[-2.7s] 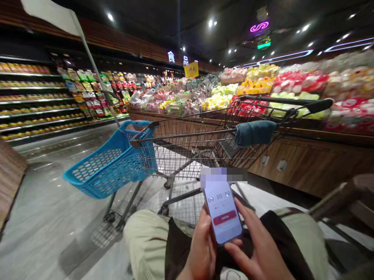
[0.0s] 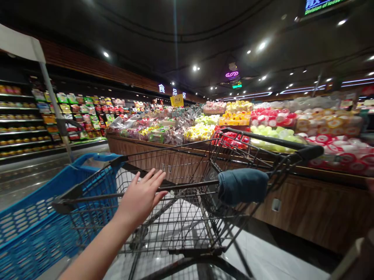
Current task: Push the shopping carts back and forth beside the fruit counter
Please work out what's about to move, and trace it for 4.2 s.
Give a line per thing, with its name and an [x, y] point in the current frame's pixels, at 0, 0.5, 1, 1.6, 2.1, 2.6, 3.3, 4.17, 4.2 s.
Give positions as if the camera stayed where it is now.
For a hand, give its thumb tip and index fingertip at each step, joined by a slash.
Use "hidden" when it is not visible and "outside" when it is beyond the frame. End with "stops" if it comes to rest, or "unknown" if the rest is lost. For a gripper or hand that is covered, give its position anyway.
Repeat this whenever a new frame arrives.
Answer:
blue cleaning cloth: [243, 186] [234, 183] [244, 187] [231, 190] [184, 193] [258, 192] [200, 194] [196, 194] [197, 196]
left hand: [166, 190]/[166, 174] [171, 186]/[171, 175] [177, 190]/[177, 177] [164, 188]/[164, 173] [160, 177]/[160, 166] [161, 184]/[160, 170] [158, 180]/[158, 164] stops

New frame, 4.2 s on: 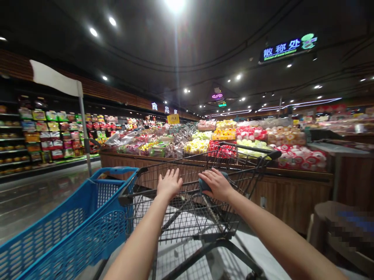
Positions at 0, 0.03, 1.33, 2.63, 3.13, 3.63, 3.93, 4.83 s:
blue cleaning cloth: [208, 184] [209, 185] [247, 164] [242, 178] [221, 183] [217, 175] [213, 186] [191, 190]
left hand: [181, 178]/[178, 169] [181, 178]/[178, 169] [181, 179]/[178, 168] [181, 179]/[177, 167] [181, 179]/[177, 166] [199, 166]/[199, 151] [202, 181]/[208, 175] [194, 174]/[195, 172]
right hand: [202, 191]/[199, 175] [204, 192]/[200, 175] [242, 165]/[238, 153] [234, 176]/[234, 170] [219, 185]/[215, 174] [210, 192]/[203, 194] [208, 209]/[202, 212] [209, 196]/[206, 171]

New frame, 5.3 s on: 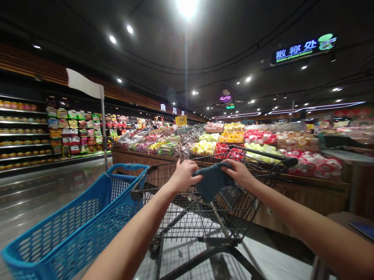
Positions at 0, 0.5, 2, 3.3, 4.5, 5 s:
blue cleaning cloth: [213, 180] [224, 185] [227, 186] [243, 177] [236, 180] [246, 176]
left hand: [201, 176]/[197, 177] [208, 182]/[203, 182] [194, 174]/[187, 164] [186, 179]/[182, 169] stops
right hand: [222, 168]/[221, 168] [229, 166]/[228, 166] [219, 183]/[223, 180] [229, 179]/[231, 172] [226, 179]/[224, 171] [238, 173]/[238, 173]

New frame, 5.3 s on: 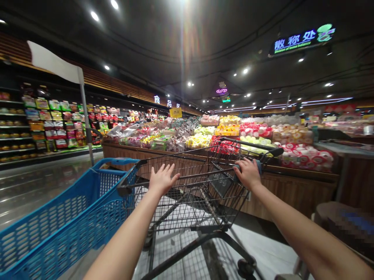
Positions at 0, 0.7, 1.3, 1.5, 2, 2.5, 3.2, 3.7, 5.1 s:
blue cleaning cloth: [246, 170] [247, 170] [229, 174] [226, 174] [246, 168] [230, 176] [226, 176] [242, 173] [238, 172]
right hand: [233, 167]/[234, 164] [236, 167]/[237, 164] [219, 174]/[219, 166] [218, 175]/[216, 166] [238, 171]/[239, 162] [225, 176]/[225, 165] [217, 178]/[220, 166] [233, 173]/[232, 163] [225, 175]/[227, 165]

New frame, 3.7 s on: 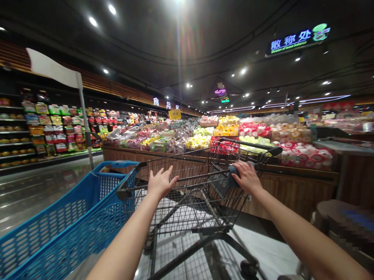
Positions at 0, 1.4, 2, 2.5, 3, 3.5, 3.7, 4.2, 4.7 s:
blue cleaning cloth: [240, 173] [237, 173] [234, 173] [229, 175] [245, 172] [226, 176] [226, 176] [245, 172] [231, 175]
right hand: [232, 173]/[231, 164] [223, 175]/[226, 166] [226, 176]/[225, 165] [218, 177]/[220, 167] [236, 171]/[237, 164] [215, 177]/[218, 168] [218, 178]/[218, 168] [234, 172]/[235, 164] [222, 177]/[223, 165]

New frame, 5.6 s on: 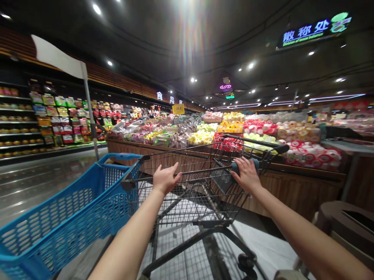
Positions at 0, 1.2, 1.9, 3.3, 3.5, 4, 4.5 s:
right hand: [232, 171]/[234, 160] [232, 171]/[233, 160] [238, 169]/[240, 159] [230, 171]/[233, 160] [230, 172]/[231, 160] [242, 169]/[242, 158] [227, 173]/[229, 160]

